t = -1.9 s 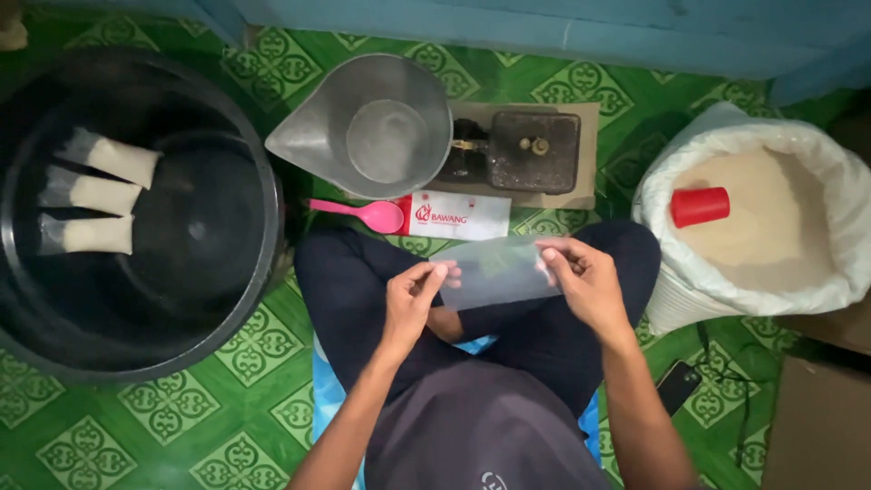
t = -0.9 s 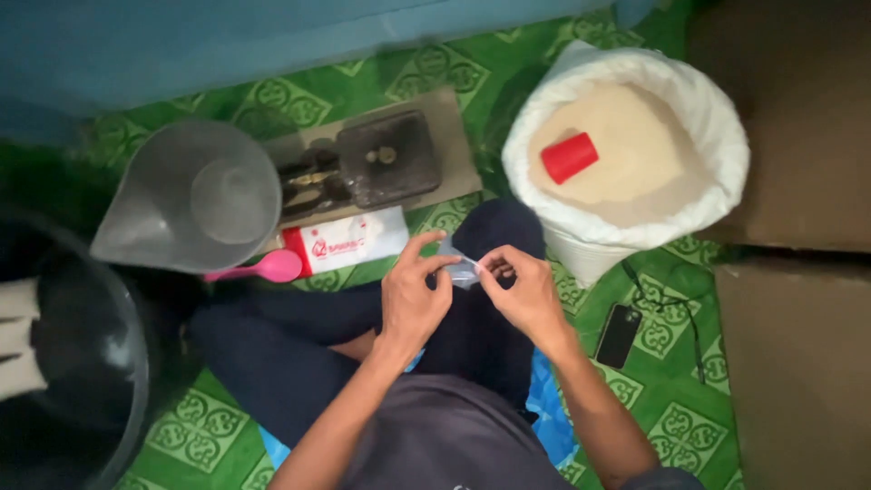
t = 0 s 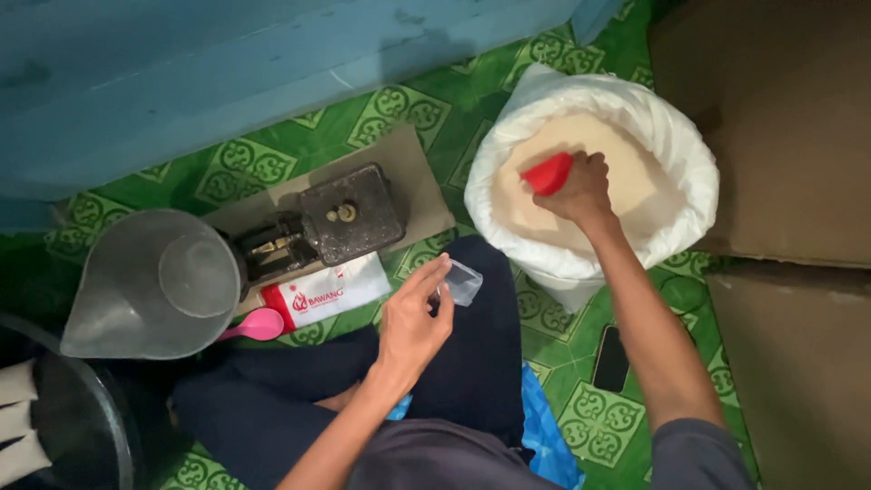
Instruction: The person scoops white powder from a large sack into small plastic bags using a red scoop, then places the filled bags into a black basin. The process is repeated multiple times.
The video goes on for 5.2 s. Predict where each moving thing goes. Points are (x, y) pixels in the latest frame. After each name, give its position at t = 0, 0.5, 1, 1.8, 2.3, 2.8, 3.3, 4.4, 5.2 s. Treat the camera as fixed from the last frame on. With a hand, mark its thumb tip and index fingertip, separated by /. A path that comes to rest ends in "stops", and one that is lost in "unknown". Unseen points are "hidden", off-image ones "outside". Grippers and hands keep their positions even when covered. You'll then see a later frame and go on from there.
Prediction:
small clear plastic bag: (460, 282) (492, 234) (555, 202) (573, 188) (566, 183) (543, 195) (552, 196) (546, 201) (534, 199)
red plastic scoop cup: (547, 174) (546, 182) (630, 186) (624, 174) (609, 167) (623, 187) hidden (582, 201) (580, 165)
left hand: (443, 290)/(454, 268) (488, 245)/(490, 216) (549, 210)/(549, 179) (582, 201)/(580, 179) (570, 190)/(574, 181) (551, 204)/(558, 171) (546, 205)/(552, 181) (534, 199)/(541, 176) (526, 208)/(531, 177)
right hand: (531, 202)/(576, 169) (540, 191)/(553, 189) (633, 175)/(658, 185) (584, 178)/(669, 168) (567, 177)/(659, 156) (596, 188)/(655, 196) (567, 190)/(570, 172) (561, 211)/(613, 198) (561, 181)/(597, 157)

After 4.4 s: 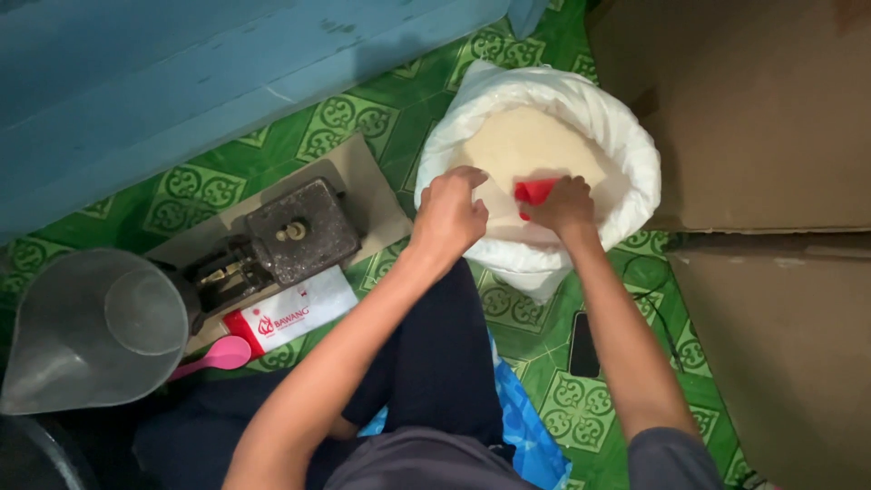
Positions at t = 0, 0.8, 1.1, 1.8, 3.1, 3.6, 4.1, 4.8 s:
small clear plastic bag: (491, 201) (479, 200) (478, 197) (491, 191) hidden hidden (488, 189) (497, 179)
red plastic scoop cup: (536, 195) (526, 161) (505, 166) (540, 193) (553, 164) (543, 156) (541, 166) (562, 183)
left hand: (478, 201)/(484, 177) (472, 211)/(476, 179) (472, 209)/(474, 178) (487, 204)/(484, 168) (520, 194)/(514, 182) (513, 189)/(512, 185) (491, 207)/(488, 165) (501, 197)/(498, 155)
right hand: (515, 207)/(566, 189) (510, 178)/(542, 151) (510, 186)/(523, 148) (517, 198)/(550, 189) (508, 169)/(592, 153) (497, 166)/(585, 141) (520, 194)/(568, 161) (548, 188)/(579, 189)

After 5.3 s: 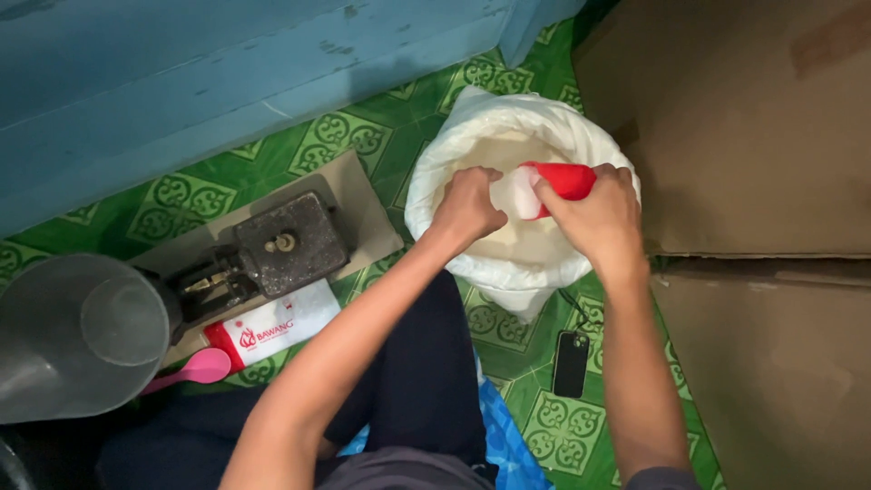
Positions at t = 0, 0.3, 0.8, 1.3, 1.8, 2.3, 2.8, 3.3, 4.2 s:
small clear plastic bag: (502, 195) (506, 194) (500, 196) (494, 198) (493, 202) (498, 200) (514, 192) (519, 188) (474, 199)
red plastic scoop cup: (555, 186) (551, 179) (531, 170) (554, 187) (517, 225) stops
left hand: (502, 214)/(500, 175) (504, 211)/(500, 175) (502, 208)/(501, 198) (491, 212)/(494, 179) (492, 218)/(495, 182) (484, 194)/(476, 186) (502, 200)/(500, 176) (501, 196)/(499, 172) (485, 200)/(491, 165)
right hand: (534, 186)/(583, 183) (520, 179)/(588, 172) (488, 181)/(569, 159) (527, 188)/(581, 202) (504, 196)/(519, 203) (516, 204)/(523, 209) (529, 195)/(534, 203) (536, 194)/(543, 205) (480, 182)/(458, 181)

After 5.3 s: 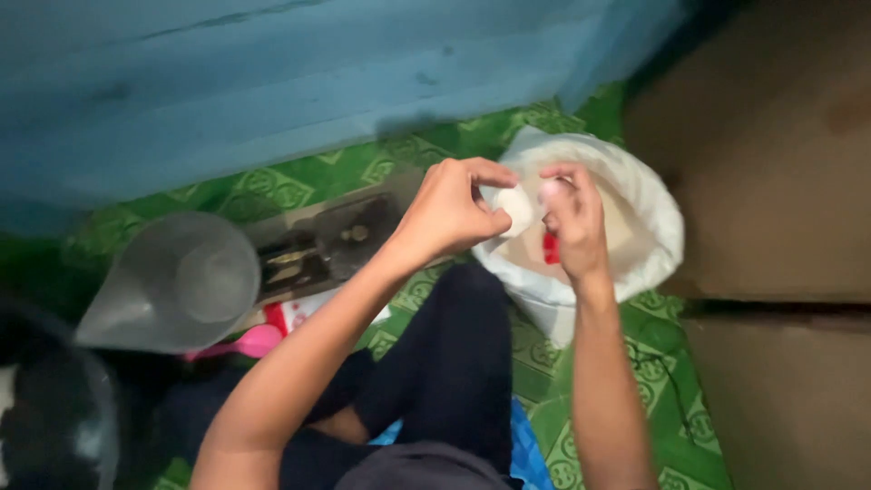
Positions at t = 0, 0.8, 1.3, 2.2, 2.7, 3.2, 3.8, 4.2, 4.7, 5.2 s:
small clear plastic bag: (513, 211) (222, 267) (253, 260) (241, 266) (230, 275) stops
red plastic scoop cup: (551, 248) (551, 248) (551, 248) (551, 248) (551, 248) (551, 248) (549, 235) (557, 229) (570, 227) (435, 220)
left hand: (503, 216)/(515, 183) (190, 284)/(196, 255) (225, 278)/(228, 251) (201, 272)/(205, 267) (468, 221)/(467, 223) (590, 200)/(580, 192) (391, 297)/(409, 292) (363, 334)/(377, 323) (340, 367)/(338, 360) (342, 366)/(337, 370)
right hand: (550, 189)/(545, 176) (216, 257)/(217, 249) (257, 256)/(257, 248) (229, 248)/(232, 238) (498, 226)/(496, 212) (574, 204)/(593, 192) (528, 252)/(573, 235) (546, 241)/(556, 232) (581, 234)/(584, 232) (438, 230)/(460, 203)

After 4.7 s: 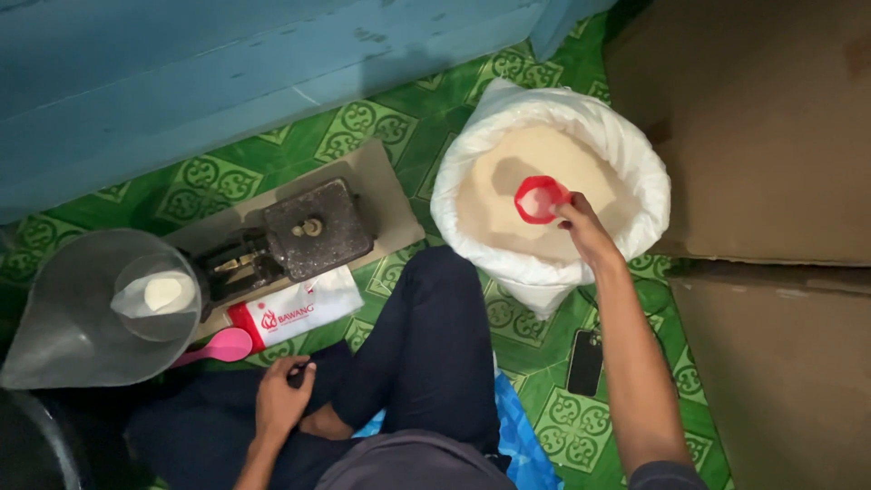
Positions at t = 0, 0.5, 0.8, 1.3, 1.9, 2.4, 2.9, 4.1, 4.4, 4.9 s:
red plastic scoop cup: (542, 200) (375, 224) (167, 280) (89, 291) (72, 302) (61, 305) (59, 307) (71, 304) stops
right hand: (554, 207)/(558, 203) (380, 235)/(406, 197) (180, 299)/(201, 230) (130, 313)/(102, 242) (124, 320)/(72, 257) (118, 325)/(60, 261) (114, 328)/(60, 263) (126, 326)/(77, 259) (129, 326)/(73, 263) (127, 327)/(69, 264)

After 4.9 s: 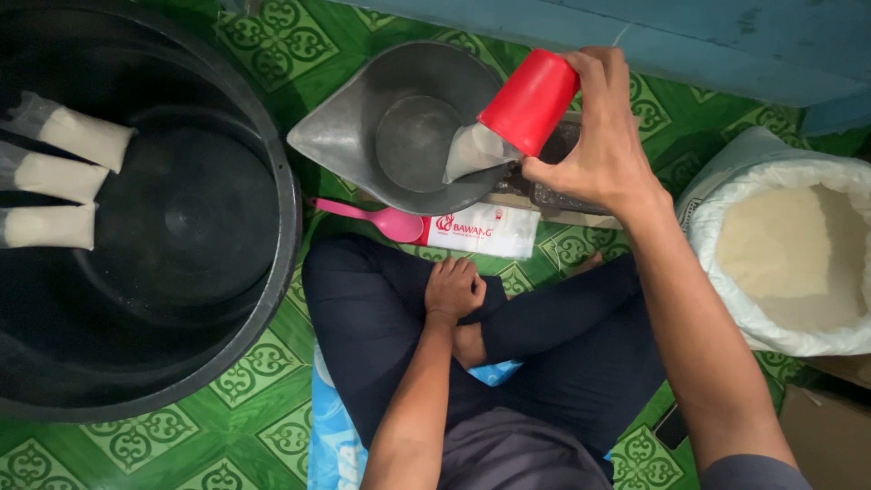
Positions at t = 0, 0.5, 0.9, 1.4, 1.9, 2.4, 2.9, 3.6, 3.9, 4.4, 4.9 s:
red plastic scoop cup: (531, 102) (543, 101) (545, 100) (545, 102) (537, 103) (537, 102) (535, 103) (540, 97) (550, 96) (550, 99) (543, 101)
right hand: (521, 154)/(559, 62) (537, 145)/(573, 63) (543, 138)/(577, 64) (540, 148)/(581, 68) (523, 152)/(567, 65) (522, 149)/(566, 62) (525, 151)/(565, 62) (528, 144)/(573, 63) (549, 133)/(584, 63) (547, 134)/(584, 65) (531, 147)/(576, 67)

